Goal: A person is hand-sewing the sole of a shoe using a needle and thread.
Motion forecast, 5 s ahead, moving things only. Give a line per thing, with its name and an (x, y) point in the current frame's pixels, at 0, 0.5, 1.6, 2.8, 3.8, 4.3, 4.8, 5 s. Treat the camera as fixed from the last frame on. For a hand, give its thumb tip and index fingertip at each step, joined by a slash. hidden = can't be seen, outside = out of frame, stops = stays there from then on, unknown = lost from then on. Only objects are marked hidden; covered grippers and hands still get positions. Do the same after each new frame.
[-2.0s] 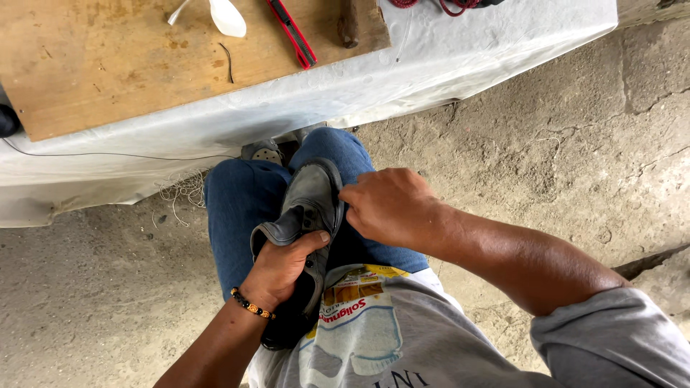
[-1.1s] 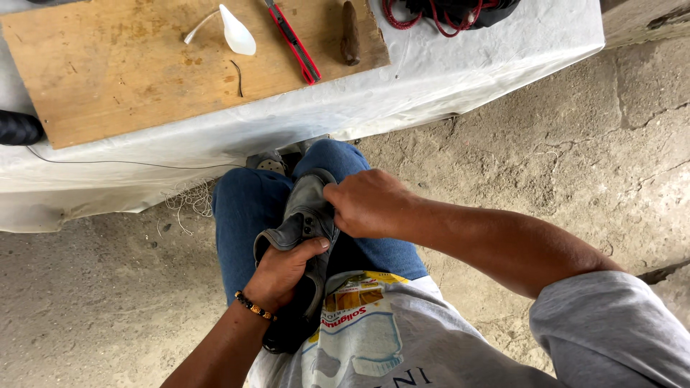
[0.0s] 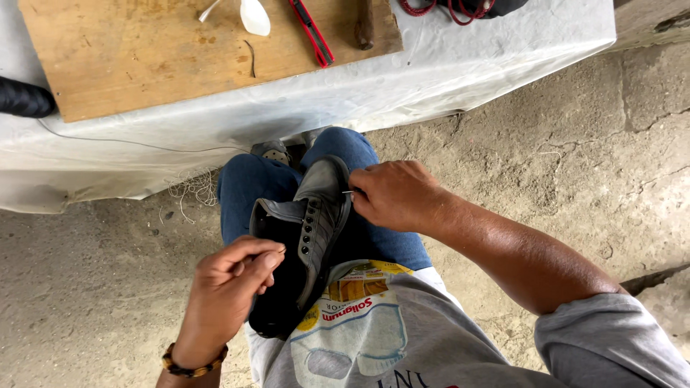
stitching awl: (351, 192) (347, 194) (360, 176) (361, 186) (411, 191) (369, 181) (366, 184) (360, 188)
black sewing thread: (281, 251) hidden hidden (277, 233) (366, 198) hidden hidden hidden
left hand: (278, 259)/(285, 249) (324, 221)/(331, 215) (326, 216)/(325, 203) (246, 268)/(237, 291) (283, 251)/(289, 236) (290, 248)/(298, 229) (296, 247)/(309, 227) (295, 248)/(295, 251)
right hand: (354, 195)/(363, 191) (341, 188)/(349, 186) (361, 176)/(357, 189) (358, 190)/(353, 180) (406, 170)/(393, 177) (355, 186)/(358, 186) (345, 195)/(355, 172) (330, 207)/(364, 194)

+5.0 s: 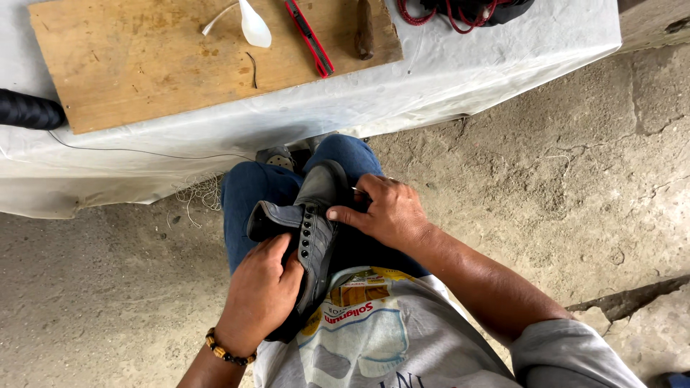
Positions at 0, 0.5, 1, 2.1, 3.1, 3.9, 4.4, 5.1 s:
stitching awl: (361, 195) (355, 198) (412, 168) (360, 205) (348, 203) (355, 194) stops
black sewing thread: hidden hidden hidden hidden hidden hidden (224, 260) (234, 243)
left hand: (296, 255)/(297, 257) (283, 263)/(261, 297) (300, 233)/(284, 263) (332, 236)/(328, 215) (343, 232)/(336, 215) (264, 269)/(237, 294) (265, 255)/(233, 219) (247, 269)/(242, 261)
right hand: (331, 214)/(365, 201) (332, 209)/(359, 204) (388, 169)/(386, 168) (365, 206)/(349, 196) (350, 198)/(340, 197) (352, 202)/(352, 195) stops

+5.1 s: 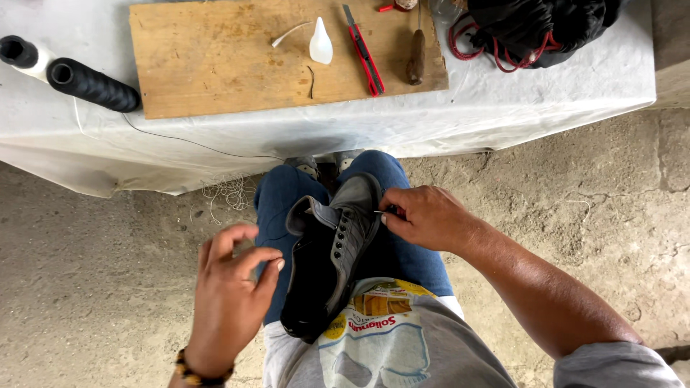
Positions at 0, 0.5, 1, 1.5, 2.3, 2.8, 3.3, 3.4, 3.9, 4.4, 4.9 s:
dark gray shoe: (337, 244) (340, 242) (342, 245) (344, 243) (343, 235) stops
stitching awl: (389, 211) (386, 212) (380, 211) (390, 208) (403, 196) (384, 205) (390, 197) (389, 199) (402, 204) (458, 191) (422, 222)
black sewing thread: (272, 239) hidden hidden hidden hidden (317, 256) (314, 241) (314, 241) (313, 243) (402, 210) hidden
left hand: (280, 265)/(277, 258) (326, 257)/(328, 257) (361, 223)/(363, 223) (354, 215)/(354, 215) (348, 231)/(357, 232) (291, 280)/(303, 282) (292, 254)/(294, 269) (295, 252)/(294, 264) (315, 250)/(317, 239) (321, 252)/(321, 241) (328, 252)/(338, 236)
right hand: (386, 217)/(385, 210) (388, 215)/(393, 215) (374, 209)/(381, 210) (373, 215)/(401, 207) (377, 208)/(389, 196) (362, 218)/(380, 206) (394, 199)/(386, 191) (393, 200)/(385, 193) (396, 208)/(389, 204) (459, 172)/(448, 140) (411, 202)/(372, 194)

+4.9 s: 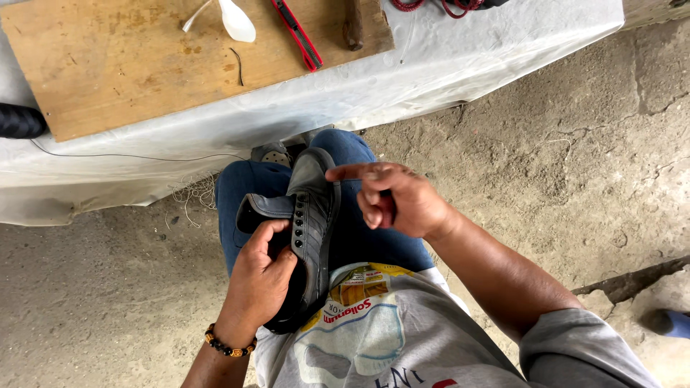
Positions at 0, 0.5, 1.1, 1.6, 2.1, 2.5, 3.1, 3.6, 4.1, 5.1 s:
stitching awl: (385, 202) (352, 185) (350, 185) (345, 186) (381, 182) (351, 194) (348, 193) hidden hidden (345, 189)
left hand: (293, 248)/(302, 229) (293, 245)/(308, 226) (285, 250)/(269, 266) (272, 256)/(254, 287) (327, 211)/(325, 202) (332, 225)/(324, 205) (332, 223)/(325, 203) (336, 224)/(332, 208) (336, 226)/(329, 209) (257, 277)/(268, 267)
right hand: (367, 183)/(330, 178) (326, 204)/(348, 180) (323, 203)/(354, 191) (326, 201)/(352, 197) (369, 180)/(358, 167) (355, 195)/(340, 183) (357, 191)/(338, 186) (344, 191)/(334, 191) (335, 194)/(333, 191) (342, 192)/(355, 186)

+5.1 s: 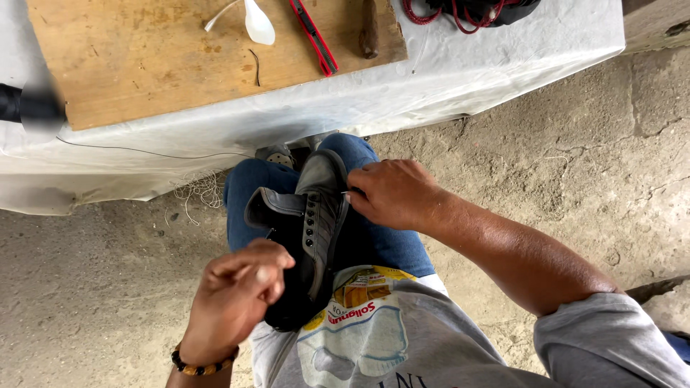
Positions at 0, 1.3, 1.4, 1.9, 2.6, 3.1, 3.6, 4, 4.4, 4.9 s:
stitching awl: (351, 193) (365, 188) (369, 187) (389, 192) (354, 189) (356, 179) (363, 184) (398, 184) (384, 207) (356, 189)
black sewing thread: hidden hidden hidden hidden (287, 247) (271, 229) (279, 239) hidden hidden hidden
left hand: (266, 273)/(278, 263) (318, 214)/(322, 203) (317, 215)/(321, 202) (310, 212)/(308, 197) (257, 290)/(255, 295) (260, 261)/(263, 263) (284, 246)/(289, 232) (298, 246)/(299, 224) (302, 250)/(316, 231) (304, 250)/(296, 251)
right hand: (348, 195)/(361, 190) (340, 193)/(378, 190) (342, 196)/(384, 191) (379, 164)/(371, 173) (332, 203)/(351, 190) (367, 180)/(353, 175) (362, 187)/(353, 180) (386, 166)/(376, 166) (370, 187)/(365, 197) (326, 205)/(358, 192)

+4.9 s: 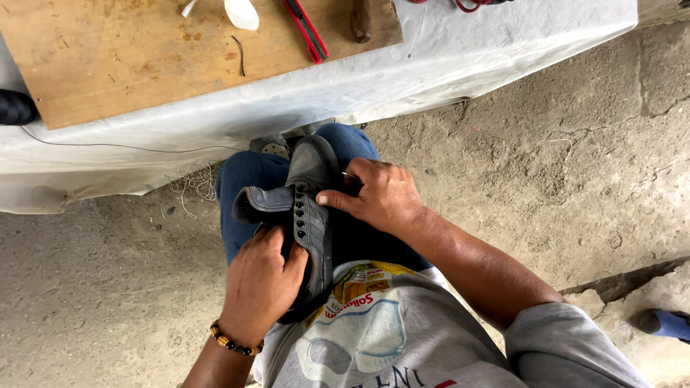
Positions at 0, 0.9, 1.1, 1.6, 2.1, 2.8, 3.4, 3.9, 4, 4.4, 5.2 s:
stitching awl: (351, 180) (390, 167) (363, 188) (355, 188) (348, 184) (349, 177) (350, 180) (342, 186) (343, 185) (349, 181) (391, 159)
left hand: (300, 244)/(291, 246) (318, 210)/(322, 203) (331, 215)/(326, 198) (327, 222)/(320, 197) (331, 217)/(319, 195) (319, 200)/(317, 184) (255, 267)/(263, 266) (312, 218)/(323, 209) (315, 208)/(326, 201) (317, 210)/(322, 200) (312, 219)/(309, 201)
right hand: (321, 198)/(354, 183) (385, 166)/(373, 157) (361, 197)/(351, 175) (358, 189)/(341, 178) (356, 185)/(341, 183) (347, 180)/(342, 178) (348, 185)/(352, 177) (338, 181)/(341, 175) (339, 180)/(343, 175) (342, 182)/(348, 176) (374, 165)/(377, 166)

